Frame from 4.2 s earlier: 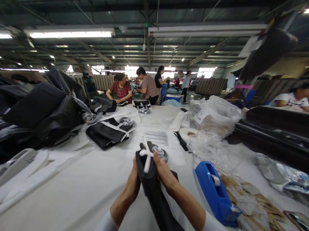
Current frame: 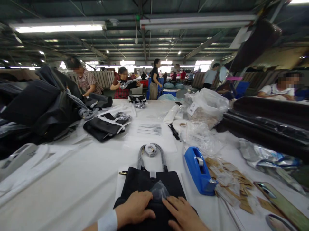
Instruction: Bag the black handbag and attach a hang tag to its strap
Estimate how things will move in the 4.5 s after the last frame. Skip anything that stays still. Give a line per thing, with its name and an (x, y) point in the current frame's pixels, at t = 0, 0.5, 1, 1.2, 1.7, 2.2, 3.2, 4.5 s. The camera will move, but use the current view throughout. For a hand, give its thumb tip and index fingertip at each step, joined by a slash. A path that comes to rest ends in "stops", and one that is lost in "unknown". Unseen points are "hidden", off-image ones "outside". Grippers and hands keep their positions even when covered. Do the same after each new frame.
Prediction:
black handbag: (152, 196) (163, 155) stops

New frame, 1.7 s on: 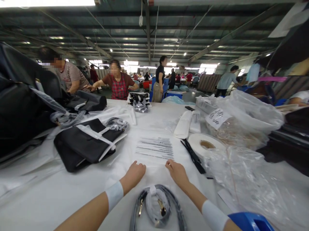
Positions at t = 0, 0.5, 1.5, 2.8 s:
left hand: (141, 172)/(143, 171) (146, 167)/(145, 167) (162, 176)/(156, 164) (120, 146)/(120, 143)
right hand: (167, 165)/(167, 167) (165, 184)/(164, 173) (166, 175)/(170, 178) (193, 161)/(195, 161)

